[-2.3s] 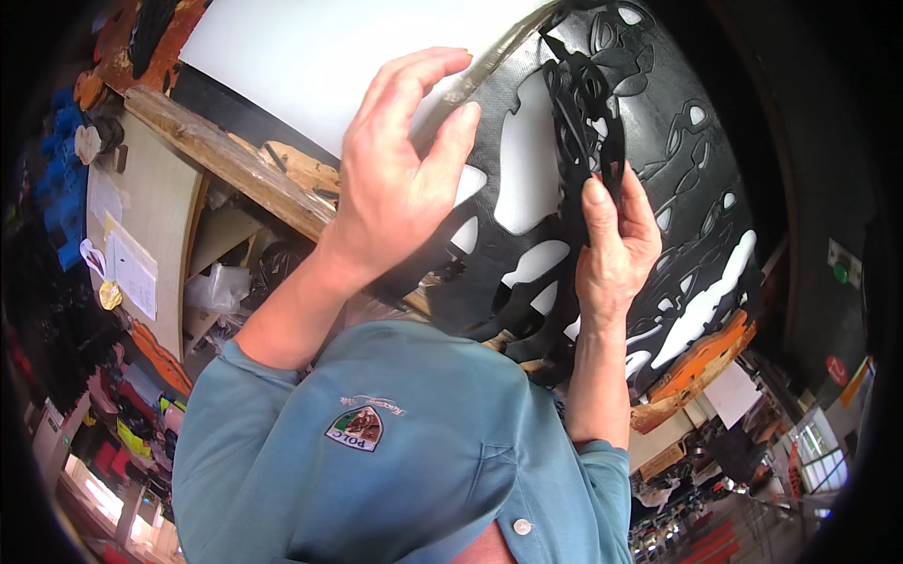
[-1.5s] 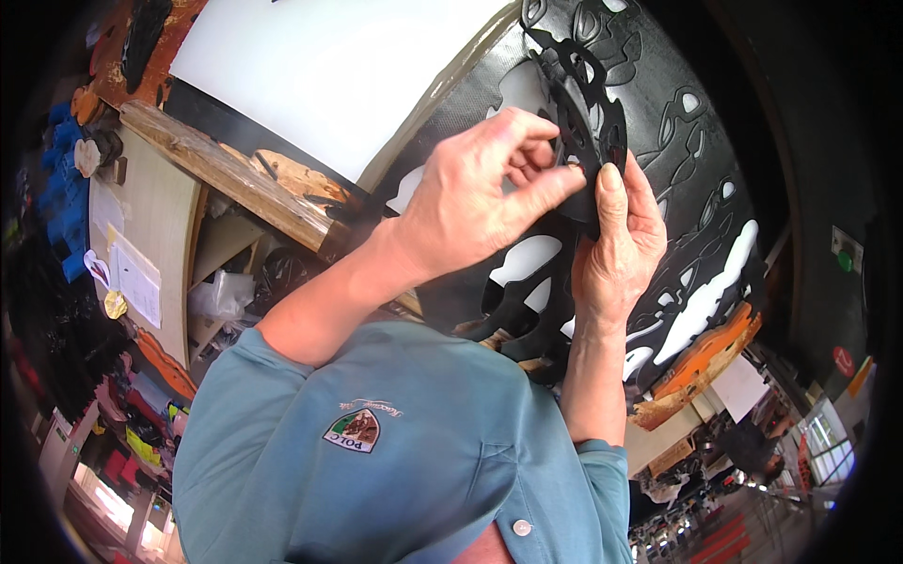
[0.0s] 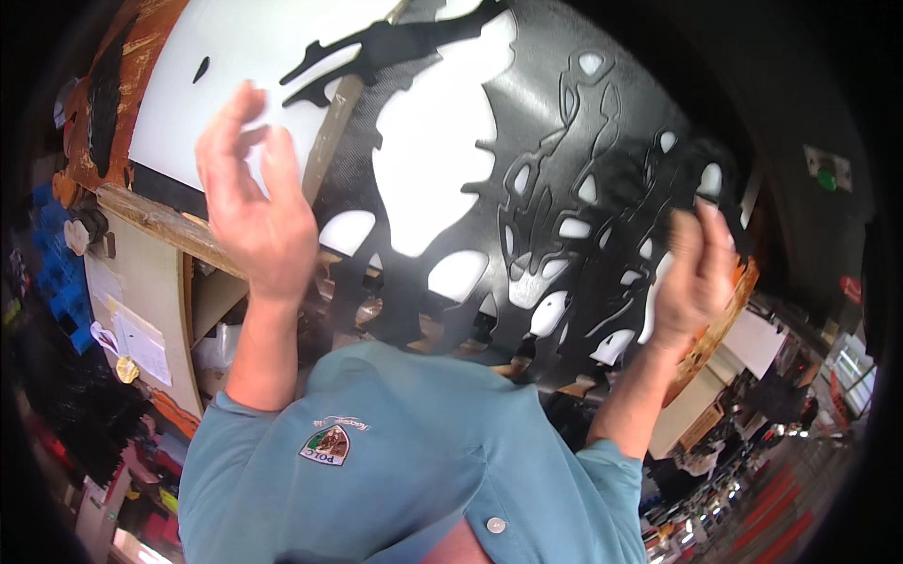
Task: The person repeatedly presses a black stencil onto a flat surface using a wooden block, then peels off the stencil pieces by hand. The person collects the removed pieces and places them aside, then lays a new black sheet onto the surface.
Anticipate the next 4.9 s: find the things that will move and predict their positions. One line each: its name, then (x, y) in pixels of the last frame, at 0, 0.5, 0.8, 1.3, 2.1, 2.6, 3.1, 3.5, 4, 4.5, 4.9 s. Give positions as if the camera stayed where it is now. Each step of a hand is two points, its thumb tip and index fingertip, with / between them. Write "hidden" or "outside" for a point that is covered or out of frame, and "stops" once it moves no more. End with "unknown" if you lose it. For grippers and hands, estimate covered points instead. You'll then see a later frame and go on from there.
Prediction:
bunch of black cut-out pieces: (663, 197) (595, 185) (571, 214) (575, 215) (595, 203) (619, 220) (595, 217) (654, 229) (730, 278) (642, 263) (634, 266)
forked black scrap strip: hidden hidden hidden hidden hidden hidden (557, 178) (466, 82) (537, 159) stops
left hand: (276, 131)/(250, 90) (480, 237)/(480, 234) (505, 211)/(507, 233) (517, 227)/(513, 253) (519, 239)/(559, 200) (589, 270)/(595, 233) (583, 247)/(574, 233) (379, 94)/(393, 107) (473, 213)/(475, 174) (562, 346)/(564, 316) (578, 327)/(584, 329)
right hand: (675, 218)/(696, 200) (566, 245)/(586, 213) (522, 292)/(552, 235) (519, 298)/(552, 228) (593, 271)/(607, 227) (641, 267)/(620, 248) (606, 256)/(582, 248) (703, 293)/(694, 274) (699, 308)/(723, 290) (602, 313)/(620, 286) (585, 326)/(611, 287)

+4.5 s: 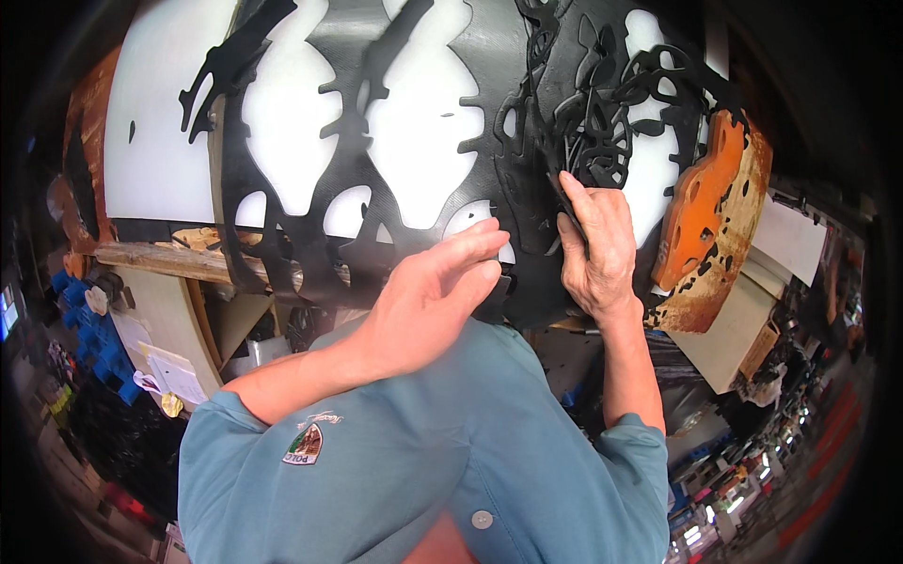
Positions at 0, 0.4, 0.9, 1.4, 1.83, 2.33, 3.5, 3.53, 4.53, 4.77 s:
bunch of black cut-out pieces: (586, 141) (573, 146) (574, 130) (575, 129) (571, 127) (625, 130) (576, 127) (577, 128) (749, 183) (746, 190)
thin black scrap strip: hidden hidden hidden hidden (517, 163) (444, 104) (515, 166) (516, 159) (537, 91) (537, 91)
left hand: (496, 262)/(505, 230) (515, 236)/(537, 241) (553, 216)/(542, 189) (552, 194)/(535, 177) (496, 175)/(512, 180) (384, 113)/(410, 120) (518, 171)/(518, 171) (512, 167)/(514, 170) (371, 133)/(377, 90) (534, 167)/(571, 107)
right hand: (563, 218)/(560, 174) (547, 239)/(551, 179) (587, 203)/(587, 167) (597, 193)/(581, 155) (592, 192)/(577, 155) (689, 188)/(685, 160) (589, 184)/(601, 149) (597, 182)/(606, 145) (808, 271)/(815, 244) (800, 282)/(809, 236)

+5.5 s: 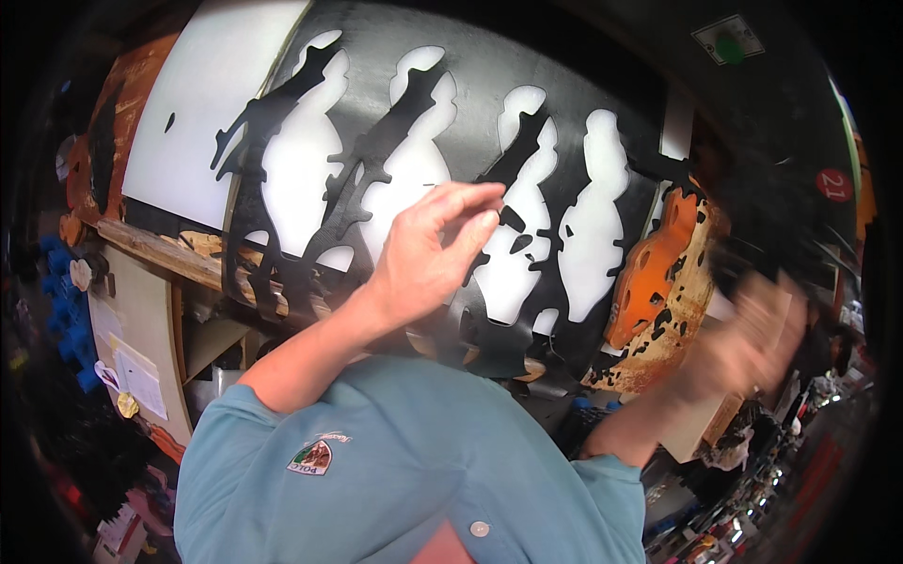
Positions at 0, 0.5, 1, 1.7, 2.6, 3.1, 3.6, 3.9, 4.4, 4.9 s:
bunch of black cut-out pieces: (755, 275) (524, 253) (447, 289) (125, 59) (121, 128) (135, 123) (116, 133) stops
left hand: (489, 222)/(497, 194) (482, 285)/(505, 323) (420, 315)/(439, 310) (112, 48)/(132, 45) (106, 148)/(94, 163) (133, 143)/(121, 135) (137, 161)/(137, 144) (136, 158)/(135, 148) (110, 156)/(113, 154) (181, 259)/(196, 242)
right hand: (714, 285)/(734, 271) (493, 333)/(484, 304) (433, 391)/(425, 353) (567, 237)/(558, 234) (579, 233)/(573, 245) (581, 235)/(577, 246) (587, 236)/(584, 248) (588, 237)/(587, 248) (586, 239)/(582, 247) (548, 231)/(543, 241)

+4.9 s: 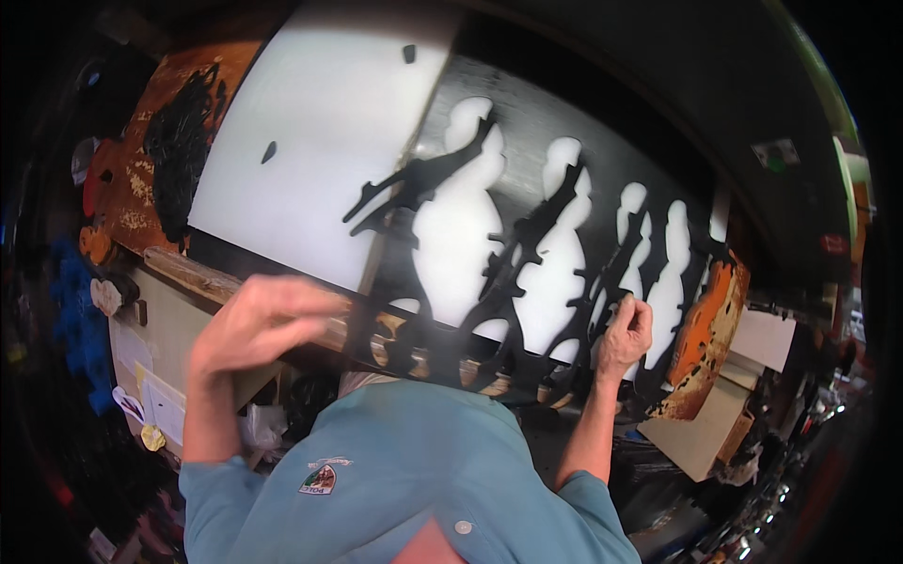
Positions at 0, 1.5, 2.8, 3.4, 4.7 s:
orange wooden cutting die: (701, 324) (701, 363) (584, 220) (510, 159) (487, 189)
large black sheet: (525, 226) (558, 258) (527, 235) (574, 201) (565, 252)
sliding press table with white cutting board: (317, 148) (317, 148) (317, 148) (317, 148) (301, 165)
left hand: (321, 321)/(338, 303) (598, 217)/(574, 210) (427, 202)/(406, 186) (436, 177)/(429, 164) (437, 319)/(428, 327)
right hand: (628, 298)/(621, 305) (718, 408)/(706, 343) (554, 290)/(596, 237) (484, 245)/(526, 188) (487, 271)/(523, 208)

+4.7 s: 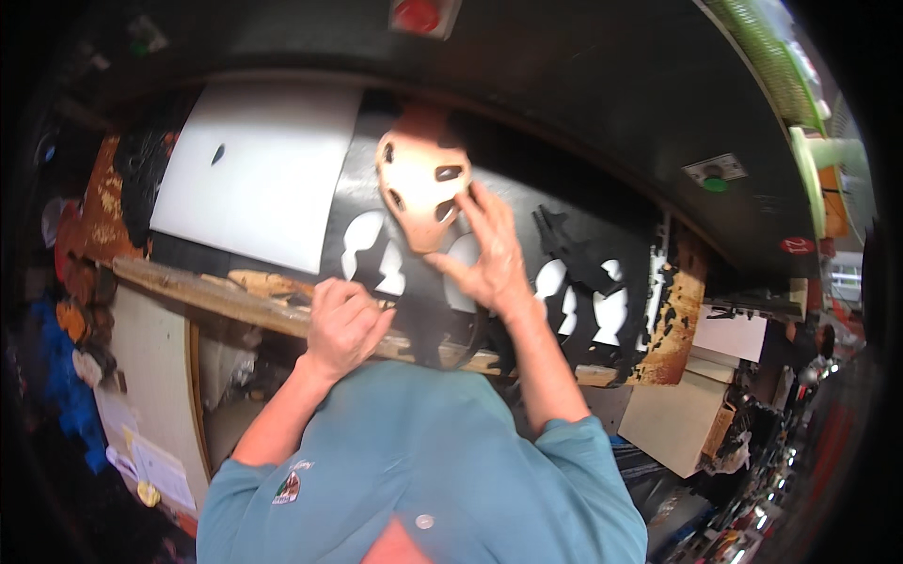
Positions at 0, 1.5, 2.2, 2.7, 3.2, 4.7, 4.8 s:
orange wooden cutting die: (423, 176) hidden (422, 174) (421, 149) (486, 149) (511, 192) (513, 196)
large black sheet: (508, 233) (497, 291) (509, 236) (475, 197) stops
sliding press table with white cutting board: (257, 169) (232, 250) (257, 177) (261, 168) stops
left hand: (387, 311)/(376, 316) (412, 290)/(400, 299) (415, 334)/(405, 336) (367, 192)/(374, 155) (422, 195)/(406, 161) (392, 224)/(373, 248) (390, 227)/(373, 250)
right hand: (432, 259)/(458, 190) (571, 292)/(572, 298) (658, 252)/(670, 252) (395, 224)/(438, 158) (480, 185)/(485, 142) (486, 266)/(530, 194) (492, 271)/(529, 201)

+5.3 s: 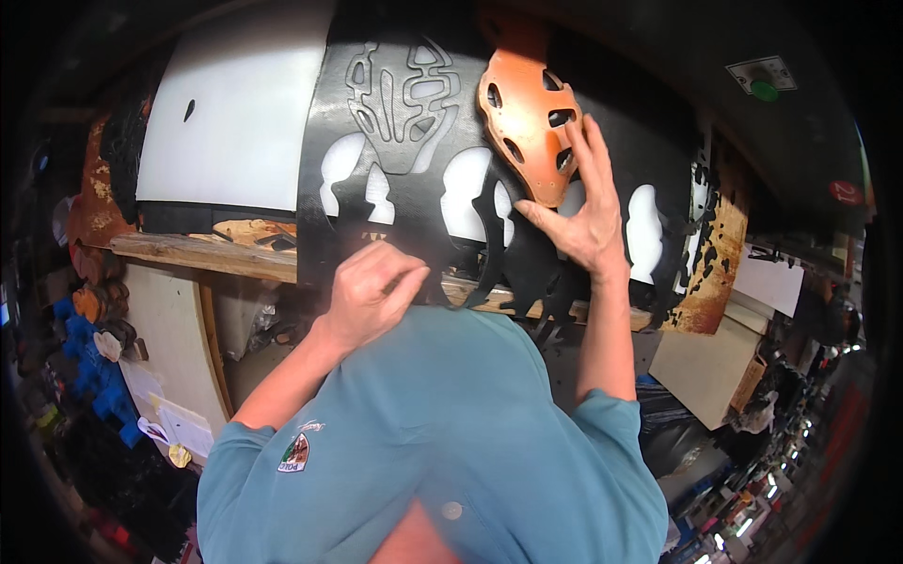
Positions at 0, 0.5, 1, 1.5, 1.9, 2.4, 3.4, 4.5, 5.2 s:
orange wooden cutting die: (529, 116) (519, 112) (519, 112) (519, 112) (519, 112) (519, 112) (563, 113) (634, 143) (598, 152)
large black sheet: (487, 162) (517, 200) (551, 238) (547, 222) (555, 202) (545, 183) (515, 168) stops
sliding press table with white cutting board: (233, 120) (226, 151) (216, 222) (216, 222) (220, 198) (246, 112) (258, 100) stops
left hand: (425, 269)/(417, 270) (420, 241)/(410, 248) (448, 220)/(432, 231) (452, 213)/(432, 222) (451, 218)/(428, 228) (439, 249)/(425, 261) (481, 126)/(481, 95) (507, 156)/(494, 159) (507, 134)/(510, 103)
right hand: (515, 204)/(568, 120) (551, 194)/(590, 141) (728, 245)/(723, 242) (643, 247)/(645, 250) (646, 263)/(645, 256) (620, 165)/(638, 133) (560, 139)/(571, 92) (646, 165)/(645, 122) (623, 183)/(652, 142)

